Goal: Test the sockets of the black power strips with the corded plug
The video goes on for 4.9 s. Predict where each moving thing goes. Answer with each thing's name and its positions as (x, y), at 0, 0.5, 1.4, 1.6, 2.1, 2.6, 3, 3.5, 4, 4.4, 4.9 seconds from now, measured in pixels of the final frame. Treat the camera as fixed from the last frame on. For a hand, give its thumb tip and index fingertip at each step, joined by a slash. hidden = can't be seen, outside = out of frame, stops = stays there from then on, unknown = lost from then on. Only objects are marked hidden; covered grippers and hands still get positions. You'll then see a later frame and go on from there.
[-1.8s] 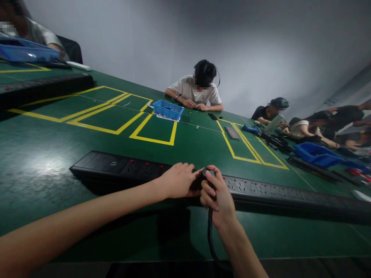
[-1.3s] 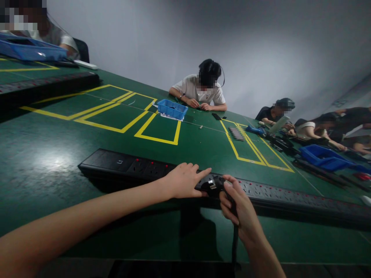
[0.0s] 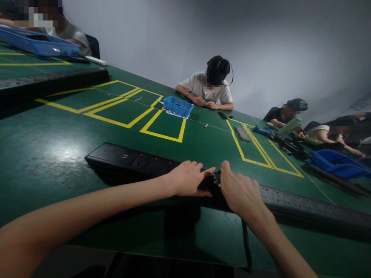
black corded plug: (219, 179) (219, 179) (206, 179) (207, 180) (219, 181) (209, 181) (214, 180) (216, 182) (212, 181) (220, 181) (220, 180)
long black power strip: (233, 192) (231, 193) (225, 192) (220, 189) (229, 191) (222, 188) (221, 189) (221, 188) (220, 188) (226, 188) (229, 190)
left hand: (212, 196)/(215, 168) (212, 195)/(214, 169) (205, 191)/(209, 174) (202, 188)/(214, 172) (209, 192)/(216, 172) (201, 186)/(213, 174) (208, 191)/(208, 178) (205, 189)/(216, 172) (205, 190)/(213, 175) (211, 194)/(216, 170) (211, 195)/(214, 169)
right hand: (226, 177)/(224, 172) (226, 176)/(224, 170) (217, 176)/(215, 168) (216, 182)/(215, 170) (222, 173)/(223, 169) (217, 187)/(218, 170) (216, 172)/(218, 164) (223, 187)/(220, 174) (219, 186)/(217, 171) (228, 176)/(226, 173) (226, 174)/(224, 169)

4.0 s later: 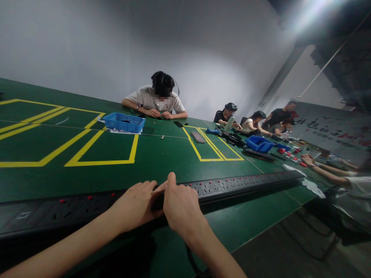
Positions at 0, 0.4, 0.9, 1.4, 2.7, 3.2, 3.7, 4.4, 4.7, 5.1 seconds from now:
black corded plug: (165, 195) (174, 191) (174, 190) (166, 193) (172, 192) stops
long black power strip: (177, 198) (182, 195) (184, 197) (182, 196) (188, 194) stops
left hand: (162, 206)/(169, 187) (167, 209)/(170, 181) (168, 210)/(168, 180) (165, 209)/(166, 184) (165, 207)/(170, 179) stops
right hand: (172, 197)/(169, 182) (180, 183)/(180, 180) (178, 182)/(176, 178) (172, 189)/(170, 184) (168, 191)/(172, 186) stops

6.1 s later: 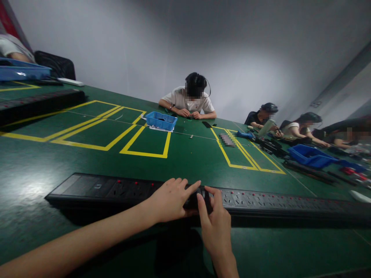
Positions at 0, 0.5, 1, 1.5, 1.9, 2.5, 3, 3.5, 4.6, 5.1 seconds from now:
black corded plug: (204, 195) (204, 196) (210, 185) (216, 182) (191, 191) (187, 190) (203, 197) (205, 196) (203, 199) (203, 202)
long black power strip: (219, 202) (219, 203) (221, 204) (228, 206) (227, 209) (226, 210) (233, 210) (227, 206) (221, 204) (219, 206)
left hand: (196, 209)/(201, 182) (196, 210)/(201, 182) (198, 212)/(200, 182) (184, 216)/(182, 180) (177, 213)/(170, 183) (177, 213)/(169, 184) (194, 215)/(179, 188) (199, 213)/(184, 187) (193, 209)/(203, 185) (186, 209)/(200, 188)
right hand: (201, 196)/(204, 189) (201, 196)/(204, 190) (217, 183)/(217, 179) (223, 187)/(222, 180) (190, 186)/(192, 185) (183, 184)/(185, 178) (202, 191)/(203, 187) (205, 187)/(205, 187) (202, 197)/(204, 194) (202, 199)/(202, 194)

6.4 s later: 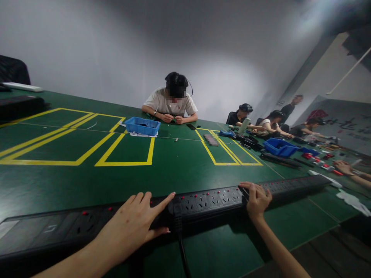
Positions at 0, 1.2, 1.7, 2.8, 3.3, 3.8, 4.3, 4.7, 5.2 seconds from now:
black corded plug: (176, 210) (178, 196) (176, 196) (203, 158) (158, 193) (162, 194) (159, 197) (158, 197) (153, 198)
long black power strip: (195, 208) (197, 194) (198, 195) (204, 194) (204, 199) (202, 198) stops
left hand: (167, 225)/(174, 193) (167, 211)/(171, 181) (168, 211)/(170, 182) (153, 218)/(156, 183) (152, 219)/(154, 186) (151, 219)/(154, 185) (150, 219)/(153, 186) stops
right hand: (253, 185)/(241, 186) (173, 197)/(178, 184) (169, 197)/(172, 189) (202, 162)/(196, 147) (160, 188)/(156, 185) (161, 189)/(157, 184) (151, 205)/(153, 192) (150, 206)/(152, 187) (147, 203)/(151, 202)

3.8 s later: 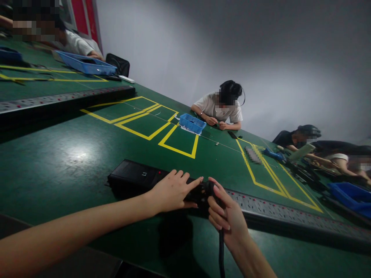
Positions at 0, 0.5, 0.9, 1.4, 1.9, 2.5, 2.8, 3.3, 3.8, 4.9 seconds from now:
black corded plug: (209, 189) (205, 190) (203, 190) (201, 189) (201, 190) (200, 190) (203, 192) (202, 192) (202, 194) (201, 195)
left hand: (197, 205)/(203, 178) (197, 205)/(202, 179) (196, 204)/(199, 180) (196, 204)/(200, 179) (196, 203)/(200, 178) (197, 202)/(199, 181) (196, 203)/(202, 178) (195, 202)/(202, 179) (194, 202)/(204, 179) (195, 202)/(196, 184)
right hand: (216, 185)/(209, 179) (203, 194)/(203, 184) (201, 194)/(202, 179) (201, 191)/(201, 191) (202, 185)/(203, 181) (203, 189)/(201, 178) (204, 197)/(201, 181) (203, 197)/(200, 181) (210, 201)/(203, 182) (202, 194)/(199, 181)

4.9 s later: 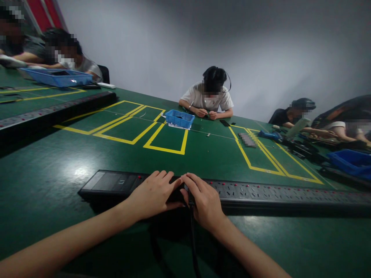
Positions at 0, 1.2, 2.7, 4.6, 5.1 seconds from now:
black corded plug: (188, 192) (189, 191) (207, 176) hidden hidden
long black power strip: (236, 197) (235, 197) (234, 198) (231, 202) (235, 206)
left hand: (181, 200)/(182, 181) (181, 200)/(186, 177) (183, 204)/(187, 176) (174, 204)/(173, 170) (173, 205)/(171, 171)
right hand: (186, 191)/(182, 177) (186, 192)/(182, 178) (204, 166)/(202, 173) unknown

